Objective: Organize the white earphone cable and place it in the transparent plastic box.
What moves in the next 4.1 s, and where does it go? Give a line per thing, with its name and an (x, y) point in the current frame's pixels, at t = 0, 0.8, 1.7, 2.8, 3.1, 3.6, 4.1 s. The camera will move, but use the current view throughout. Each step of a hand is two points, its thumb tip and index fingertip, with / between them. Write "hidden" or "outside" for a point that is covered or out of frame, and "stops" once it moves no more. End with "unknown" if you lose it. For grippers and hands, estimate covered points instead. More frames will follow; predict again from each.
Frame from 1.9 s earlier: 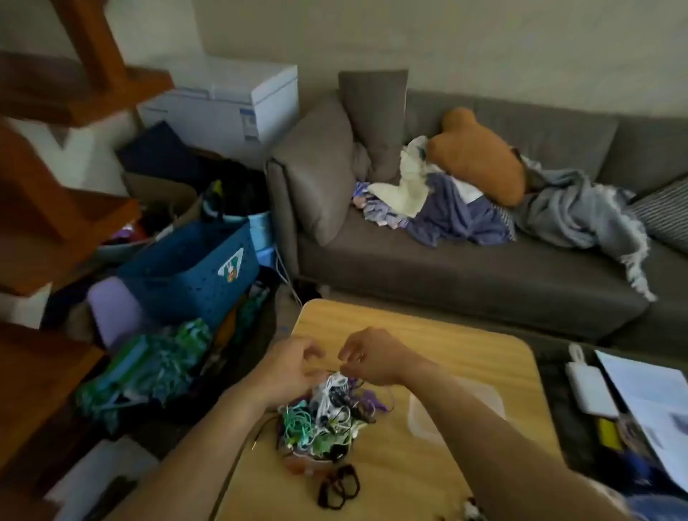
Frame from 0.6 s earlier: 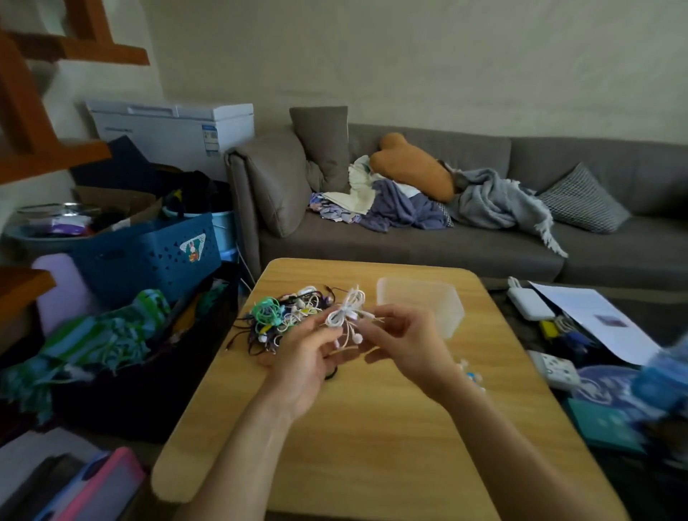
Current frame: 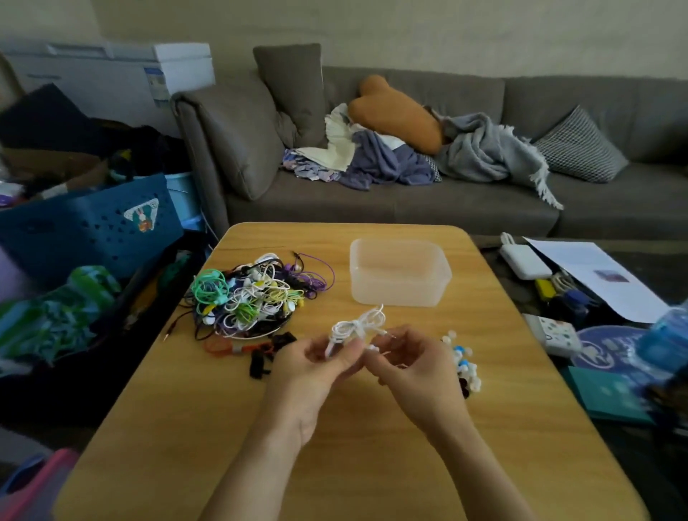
white earphones: (357, 328) (343, 380) (328, 396) (337, 379) (332, 370) (322, 367) (311, 363)
translucent white ear tip: hidden hidden hidden hidden (355, 348) (349, 348) (339, 349)
left hand: (365, 344)/(352, 334) (340, 357)/(342, 337) (349, 365)/(349, 349) (354, 363)/(350, 349) (353, 361)/(342, 343) (354, 354)/(339, 349) (343, 349)/(326, 354)
right hand: (364, 352)/(375, 346) (350, 352)/(336, 352) (396, 323)/(392, 322) (357, 354)/(358, 341) (361, 359)/(354, 340) (353, 370)/(352, 349) (344, 365)/(344, 353)

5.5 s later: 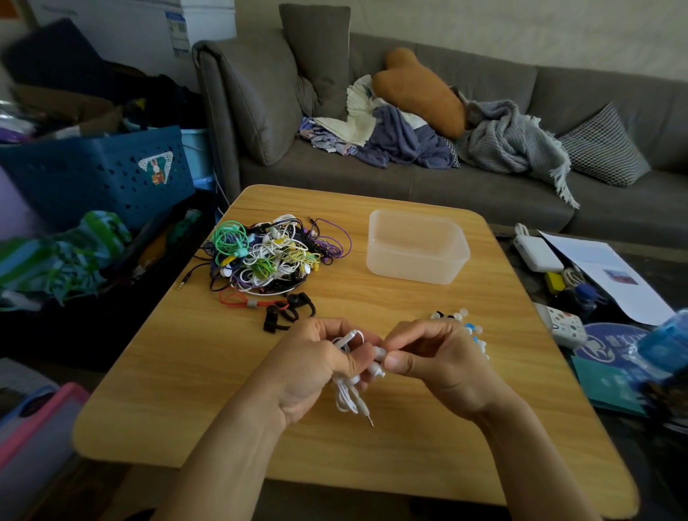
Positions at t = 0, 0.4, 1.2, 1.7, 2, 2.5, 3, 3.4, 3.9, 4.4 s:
white earphones: (353, 374) (357, 347) (339, 354) (342, 362) (347, 351) (353, 324) (349, 319) (345, 327) (335, 327) (338, 316)
translucent white ear tip: hidden hidden hidden hidden hidden (391, 305) (385, 305) (369, 309) (356, 311) (367, 311)
left hand: (378, 358)/(381, 352) (384, 342)/(379, 339) (349, 314)/(357, 314) (357, 319)/(363, 317) (367, 319)/(367, 310) (379, 312)/(374, 294) (377, 307)/(369, 287) (369, 310)/(363, 292) (356, 311)/(353, 297) (364, 308)/(370, 297)
right hand: (382, 363)/(384, 352) (382, 354)/(388, 346) (437, 301)/(432, 290) (451, 305)/(445, 304) (439, 288)/(444, 275) (398, 328)/(394, 307) (382, 325)/(385, 308) (367, 321)/(379, 309) (358, 325)/(363, 313) (374, 326)/(369, 316)

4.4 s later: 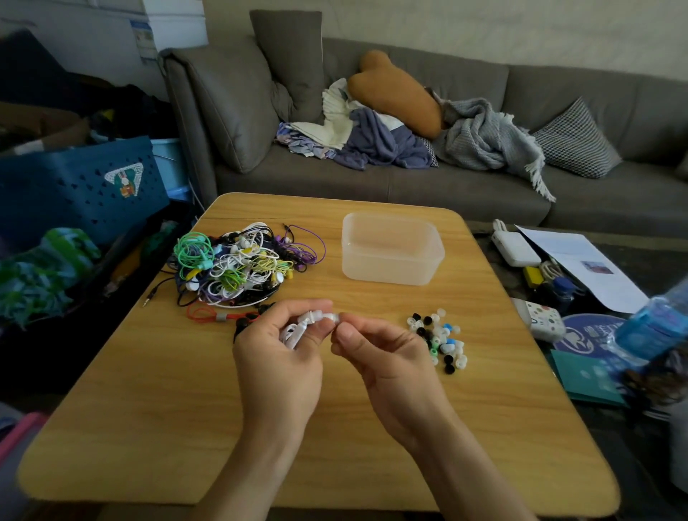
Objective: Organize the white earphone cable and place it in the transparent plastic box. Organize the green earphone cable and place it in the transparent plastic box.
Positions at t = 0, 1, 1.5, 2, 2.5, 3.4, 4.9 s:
white earphones: (303, 327) (299, 354) (308, 351) (319, 341) (311, 359) (357, 298) (366, 246)
green earphones: (193, 251) (193, 251) (193, 251) (193, 251) (193, 251) hidden (148, 203)
translucent white ear tip: (333, 319) (325, 329) (332, 322) (339, 339) (325, 316) hidden hidden
left hand: (331, 316)/(335, 305) (321, 327)/(326, 322) (332, 322)/(335, 316) (324, 341)/(345, 333) (321, 319)/(331, 309) (350, 271)/(341, 271) (130, 201)/(168, 206)
right hand: (340, 335)/(335, 324) (326, 335)/(325, 317) (338, 329)/(336, 315) (344, 345)/(327, 336) (340, 352)/(342, 294) (335, 315)/(348, 289) (235, 255)/(233, 225)

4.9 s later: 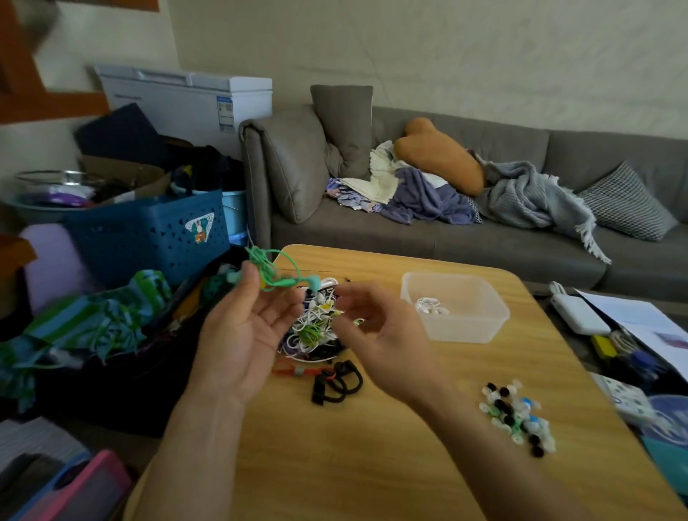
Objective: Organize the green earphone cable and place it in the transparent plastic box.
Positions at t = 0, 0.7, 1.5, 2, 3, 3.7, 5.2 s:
green earphones: (274, 271) (428, 412) (443, 416) (432, 425) (428, 449) (438, 452) (454, 424)
left hand: (257, 267)/(283, 271) (413, 409)/(446, 414) (427, 404)/(425, 403) (426, 390)/(422, 386) (421, 401)/(426, 399) (434, 409)/(438, 405) (446, 389)/(450, 380)
right hand: (335, 318)/(334, 289) (426, 395)/(428, 388) (447, 373)/(442, 375) (426, 383)/(423, 390) (430, 403)/(425, 398) (494, 397)/(497, 403) (471, 414)/(465, 387)

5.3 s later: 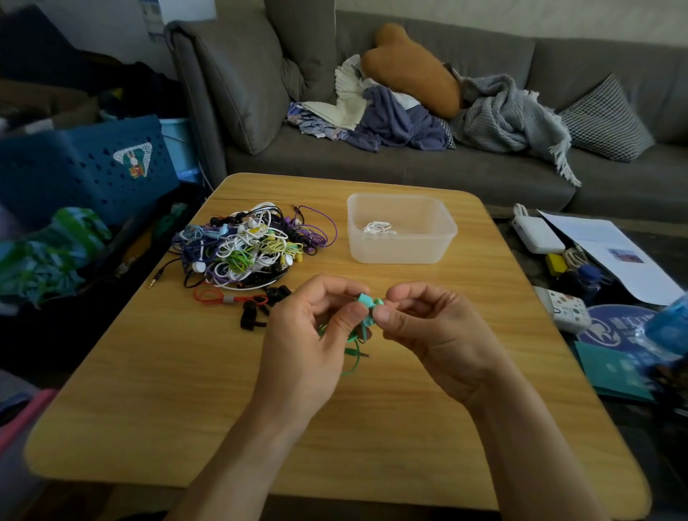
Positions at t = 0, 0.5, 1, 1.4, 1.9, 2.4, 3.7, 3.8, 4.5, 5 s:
green earphones: (356, 333) (344, 320) (333, 314) (334, 323) (346, 342) (332, 365) (339, 363) (342, 364) (352, 366) (351, 373)
green ear tip: (378, 303) (367, 301) (355, 295) (346, 290) hidden hidden hidden hidden hidden hidden
left hand: (363, 304)/(367, 292) (353, 299)/(355, 289) (336, 293)/(333, 283) (335, 293)/(332, 281) (353, 301)/(361, 299) (346, 334)/(364, 327) (352, 316)/(375, 313) (350, 317)/(372, 325) (352, 314)/(378, 325) (356, 317)/(382, 319)
right hand: (380, 326)/(385, 300) (368, 325)/(374, 302) (350, 310)/(356, 290) (348, 300)/(354, 285) (356, 310)/(364, 305) (355, 331)/(355, 326) (350, 314)/(348, 313) (351, 314)/(348, 314) (365, 314)/(357, 314) (365, 317)/(355, 316)

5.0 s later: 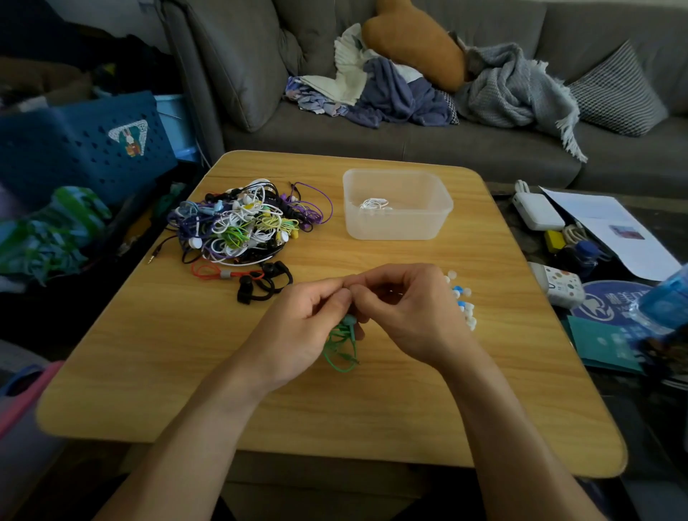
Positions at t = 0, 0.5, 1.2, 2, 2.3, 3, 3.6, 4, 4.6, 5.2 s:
green earphones: (342, 343) (338, 341) (340, 340) (339, 336) (340, 334) (334, 337) (333, 327) (337, 336) (327, 339) (328, 348)
left hand: (347, 290)/(373, 291) (343, 288)/(362, 309) (346, 292)/(374, 302) (339, 287)/(369, 288) (339, 283)/(367, 280) (342, 289)/(368, 279) (345, 293)/(353, 268) (338, 284)/(361, 280) (340, 278)/(339, 286) (340, 294)/(349, 290)
right hand: (356, 289)/(347, 288) (356, 289)/(346, 287) (354, 280)/(350, 294) (354, 284)/(349, 286) (356, 288)/(351, 280) (353, 293)/(345, 289) (349, 293)/(349, 293) (347, 291)/(359, 282) (344, 290)/(345, 283) (344, 302)/(341, 294)

